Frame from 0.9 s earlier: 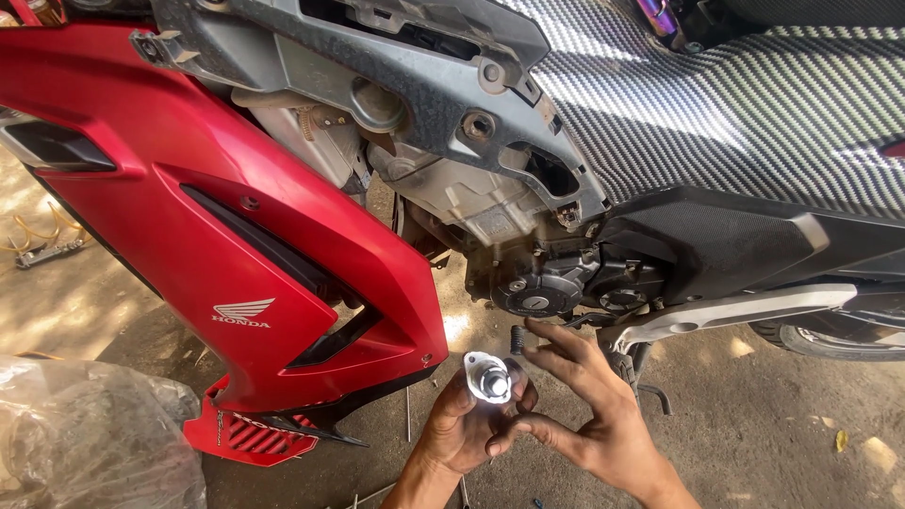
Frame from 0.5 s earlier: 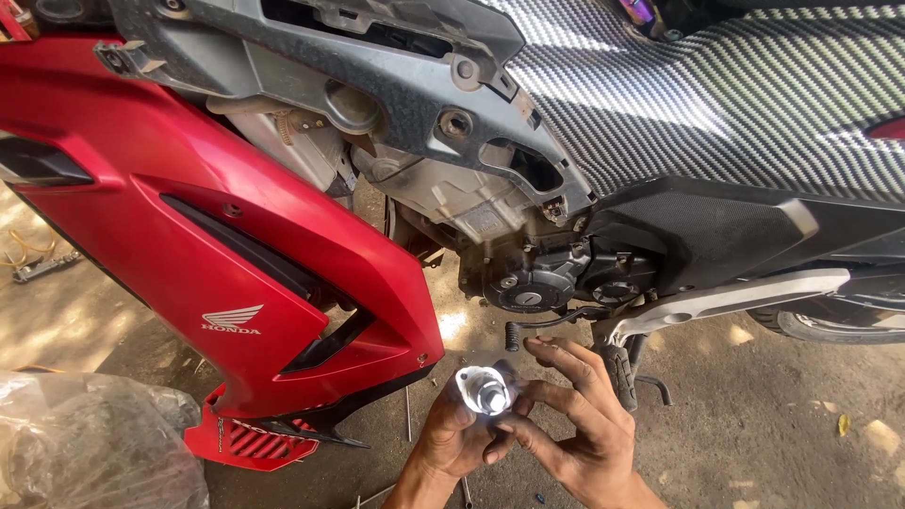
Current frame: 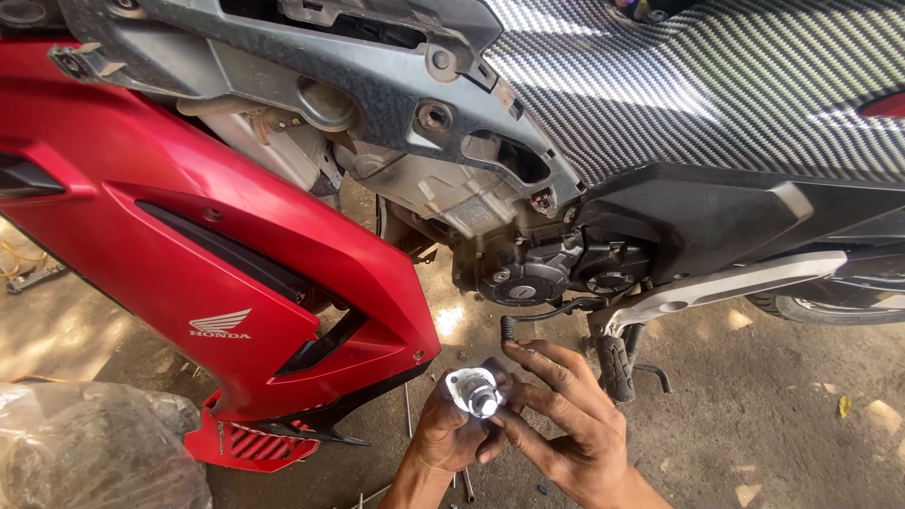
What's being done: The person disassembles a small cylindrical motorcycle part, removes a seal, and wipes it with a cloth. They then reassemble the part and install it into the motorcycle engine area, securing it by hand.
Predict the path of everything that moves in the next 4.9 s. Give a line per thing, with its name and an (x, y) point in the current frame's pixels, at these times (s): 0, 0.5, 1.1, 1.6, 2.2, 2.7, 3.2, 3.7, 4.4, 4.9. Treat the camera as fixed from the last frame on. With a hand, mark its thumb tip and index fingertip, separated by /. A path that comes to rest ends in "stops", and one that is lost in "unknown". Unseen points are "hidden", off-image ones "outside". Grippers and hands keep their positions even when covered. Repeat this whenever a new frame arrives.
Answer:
small cylindrical metal part with flange: (475, 393) (491, 308) (510, 211) hidden hidden hidden hidden hidden hidden hidden
left hand: (469, 410)/(503, 384) (424, 337)/(419, 325) (518, 225)/(497, 197) (530, 196)/(518, 183) (523, 177)/(541, 152) (515, 185)/(525, 182) (521, 172)/(528, 187) (525, 164)/(537, 164) (515, 168)/(524, 172) (517, 160)/(519, 167)
right hand: (497, 419)/(506, 390) (448, 329)/(442, 307) (544, 329)/(559, 296) (515, 252)/(549, 209) (527, 219)/(540, 197) (535, 200)/(532, 191) (531, 194)/(532, 179) (530, 198)/(532, 188) (531, 203)/(532, 200) (529, 202)/(530, 204)

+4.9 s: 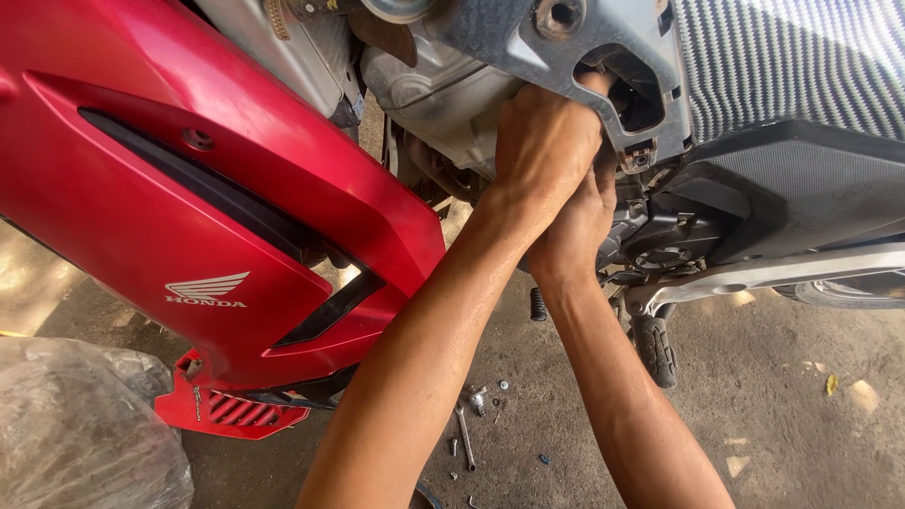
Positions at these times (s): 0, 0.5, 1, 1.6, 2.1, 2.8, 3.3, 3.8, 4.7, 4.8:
left hand: (587, 104)/(587, 113) (596, 122)/(595, 111) (590, 116)/(582, 118) (591, 131)/(603, 122) (596, 122)/(597, 149) (588, 138)/(594, 155) (582, 134)/(588, 151) (581, 137)/(584, 145) (596, 138)/(583, 153) (599, 138)/(583, 149)
right hand: (587, 159)/(588, 162) (583, 157)/(584, 166) (574, 149)/(574, 164) (580, 144)/(580, 167) (596, 142)/(592, 174) (604, 168)/(597, 193) (607, 160)/(608, 138) (604, 169)/(604, 163) (583, 159)/(588, 154) (579, 155)/(584, 151)

